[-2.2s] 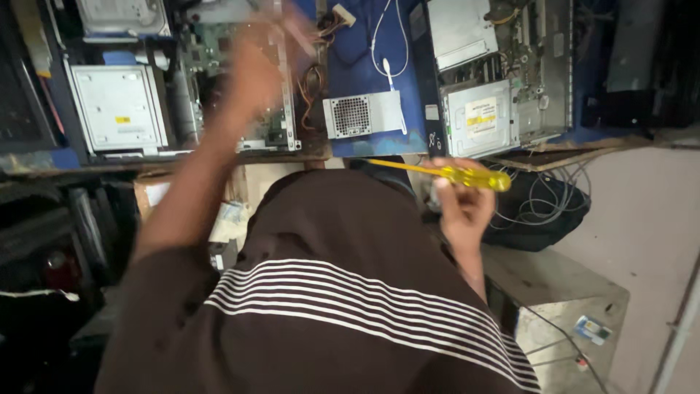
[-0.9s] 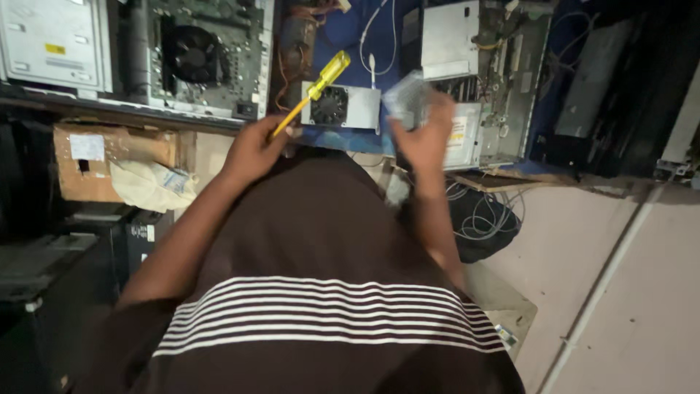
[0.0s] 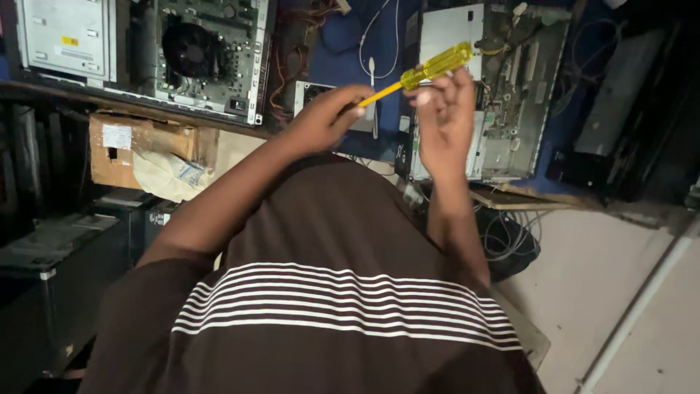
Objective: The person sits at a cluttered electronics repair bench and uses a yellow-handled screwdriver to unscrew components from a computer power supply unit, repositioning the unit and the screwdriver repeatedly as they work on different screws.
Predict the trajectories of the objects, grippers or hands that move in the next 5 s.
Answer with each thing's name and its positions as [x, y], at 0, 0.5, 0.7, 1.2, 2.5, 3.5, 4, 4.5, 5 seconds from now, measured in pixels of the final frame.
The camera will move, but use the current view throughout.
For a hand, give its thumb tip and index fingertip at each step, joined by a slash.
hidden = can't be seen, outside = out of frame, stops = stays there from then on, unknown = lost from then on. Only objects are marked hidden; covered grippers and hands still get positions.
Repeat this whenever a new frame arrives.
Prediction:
yellow-handled screwdriver: [407, 81] [406, 90] [408, 91] [408, 90] [370, 101] [394, 88] [396, 99] [395, 90] [400, 94]
left hand: [363, 111]/[371, 92] [384, 103]/[392, 92] [385, 103]/[391, 93] [386, 103]/[392, 92] [375, 106]/[373, 95] [390, 98]/[390, 86] [387, 102]/[392, 87] [384, 102]/[383, 92] [367, 106]/[376, 84]
right hand: [423, 98]/[447, 64] [410, 100]/[424, 75] [412, 100]/[429, 78] [413, 100]/[431, 75] [385, 102]/[400, 120] [406, 116]/[407, 75] [402, 124]/[399, 99] [400, 111]/[412, 75] [400, 103]/[416, 63]

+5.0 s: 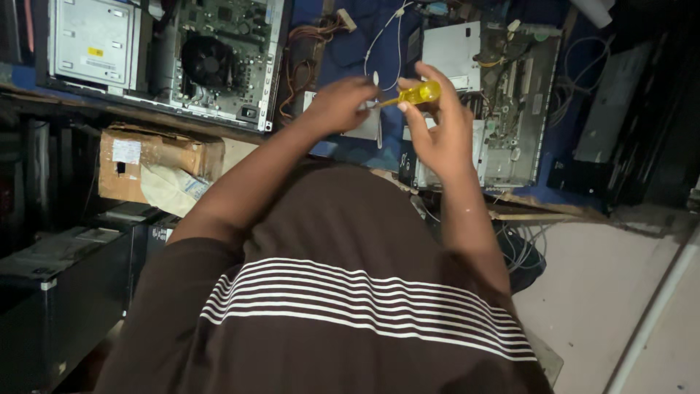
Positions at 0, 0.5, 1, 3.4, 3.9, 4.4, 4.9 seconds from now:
yellow-handled screwdriver: [406, 97] [410, 102] [405, 95] [446, 153] [429, 140] [440, 149] [414, 137]
left hand: [372, 116]/[381, 95] [367, 111]/[370, 108] [371, 118]/[375, 109] unknown
right hand: [406, 106]/[421, 68] [402, 102]/[412, 84] [410, 98]/[409, 72] [436, 153]/[453, 138] [421, 142]/[430, 130] [433, 150]/[446, 138] [409, 133]/[412, 120]

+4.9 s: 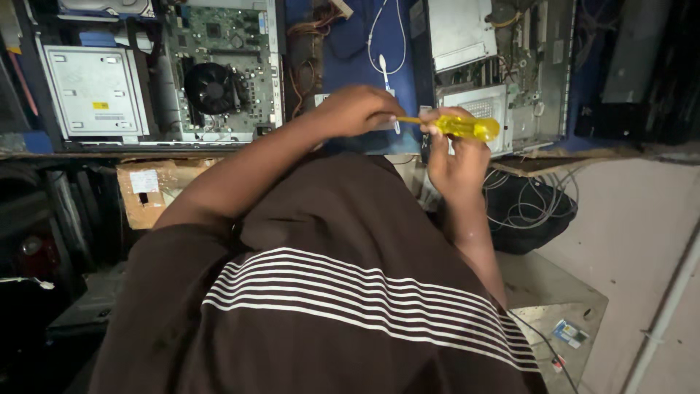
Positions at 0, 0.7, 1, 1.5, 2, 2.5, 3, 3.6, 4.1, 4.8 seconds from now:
yellow-handled screwdriver: [440, 124] [427, 110] [427, 109] [421, 104] hidden hidden hidden hidden [432, 65] [439, 84]
silver power supply unit with fan: [355, 113] [358, 114] [358, 113] [353, 110] [339, 114] [336, 120] [340, 122] [343, 123] [357, 119] [350, 118]
left hand: [393, 122]/[403, 114] [390, 112]/[396, 106] [390, 113]/[396, 106] [386, 111]/[393, 100] [409, 95]/[409, 71] [402, 70]/[404, 49] [409, 67]/[406, 51] [406, 81]/[405, 59] [423, 79]/[409, 71] [418, 97]/[416, 90]
right hand: [437, 124]/[438, 111] [429, 116]/[432, 98] [427, 113]/[430, 94] [463, 103]/[450, 95] [430, 57]/[417, 61] [437, 32]/[419, 34] [448, 25]/[424, 28] [445, 36]/[452, 36] [463, 27]/[444, 50] [446, 66]/[438, 94]

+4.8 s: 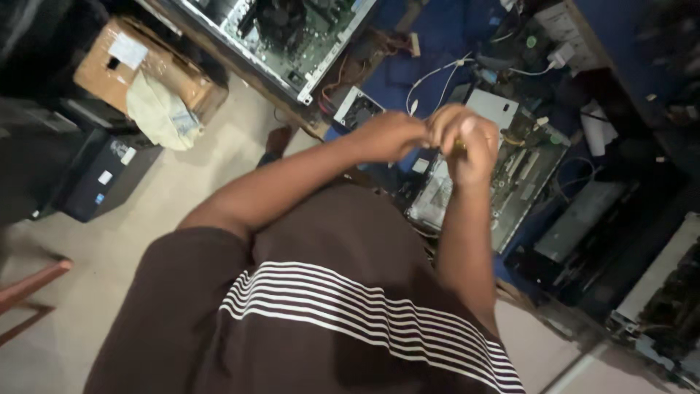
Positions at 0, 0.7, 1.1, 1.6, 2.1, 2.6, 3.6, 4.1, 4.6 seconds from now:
yellow-handled screwdriver: [451, 142] [440, 137] [432, 131] [446, 140] [443, 152] [461, 165] [466, 210] [442, 215] [420, 209]
left hand: [425, 147]/[427, 141] [424, 146]/[432, 135] [426, 138]/[418, 125] [414, 146]/[428, 136] [383, 137]/[396, 131] [393, 137]/[401, 134] unknown
right hand: [473, 122]/[449, 144] [490, 128]/[475, 119] [442, 137]/[464, 129] [453, 147]/[467, 122] [428, 149]/[446, 134] [443, 161]/[465, 143] [445, 198]/[470, 190] [427, 204]/[451, 199] [409, 199]/[422, 193]

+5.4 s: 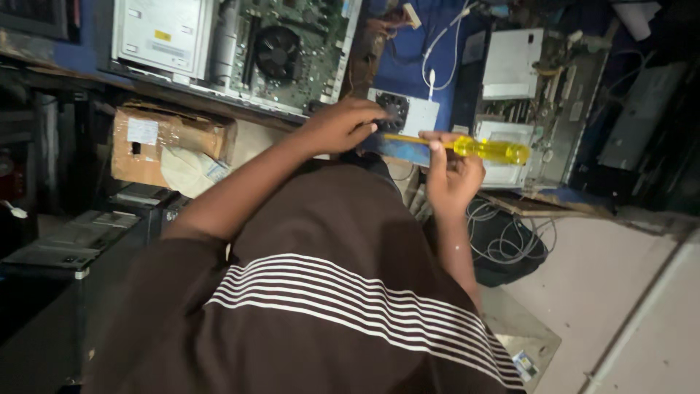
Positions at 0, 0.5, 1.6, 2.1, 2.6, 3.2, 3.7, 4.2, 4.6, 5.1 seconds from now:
yellow-handled screwdriver: [454, 146] [439, 96] [466, 105] [461, 107] [463, 85] [446, 84] [451, 86] [452, 90] [464, 79] [467, 87]
silver power supply unit with fan: [400, 114] [397, 114] [401, 116] [402, 113] [398, 100] [389, 93] [391, 92] [392, 90] [395, 96] [400, 115]
left hand: [373, 127]/[383, 118] [388, 105]/[394, 94] [426, 111]/[429, 105] [427, 113]/[429, 101] [435, 102]/[464, 82] [427, 98]/[435, 77] [428, 96]/[431, 78] [425, 96]/[432, 82] [424, 101]/[431, 86] [429, 105]/[435, 97]
right hand: [436, 142]/[441, 138] [424, 96]/[429, 91] [456, 104]/[461, 102] [452, 111]/[454, 104] [452, 96]/[448, 88] [435, 101]/[429, 94] [438, 102]/[435, 97] [444, 106]/[437, 101] [479, 105]/[480, 72] [527, 73]/[490, 80]

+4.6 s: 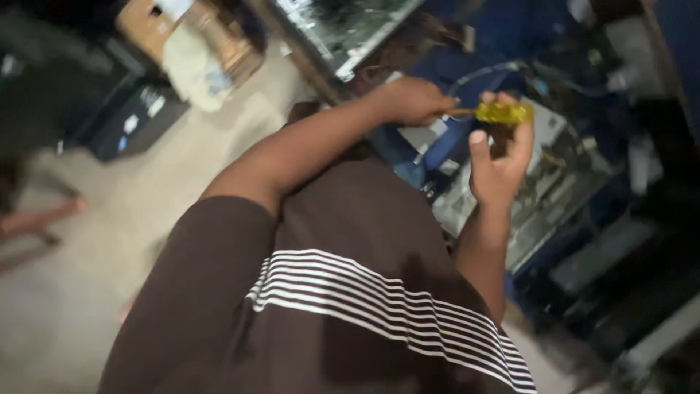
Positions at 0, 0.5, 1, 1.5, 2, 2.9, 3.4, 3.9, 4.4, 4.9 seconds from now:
yellow-handled screwdriver: [481, 113] [480, 120] [465, 133] [459, 127] [456, 126] [461, 126] [464, 125] [463, 123] [458, 126] [464, 121]
silver power supply unit with fan: [413, 107] [410, 123] [407, 122] [408, 120] [407, 119] [409, 115] stops
left hand: [436, 121]/[449, 113] [438, 125]/[447, 122] [432, 131]/[436, 120] [431, 137]/[435, 119] [431, 133]/[433, 123] [422, 134]/[435, 132] [449, 134]/[451, 118] [449, 130]/[451, 113] [447, 138]/[452, 121] [445, 131]/[448, 116]
right hand: [483, 129]/[500, 102] [541, 120]/[505, 115] [525, 121]/[476, 131] [520, 108]/[483, 129] [507, 112]/[482, 138] [468, 109]/[461, 143] [491, 125]/[493, 119] [504, 141]/[500, 120] [484, 141]/[494, 122] [466, 133]/[484, 122]

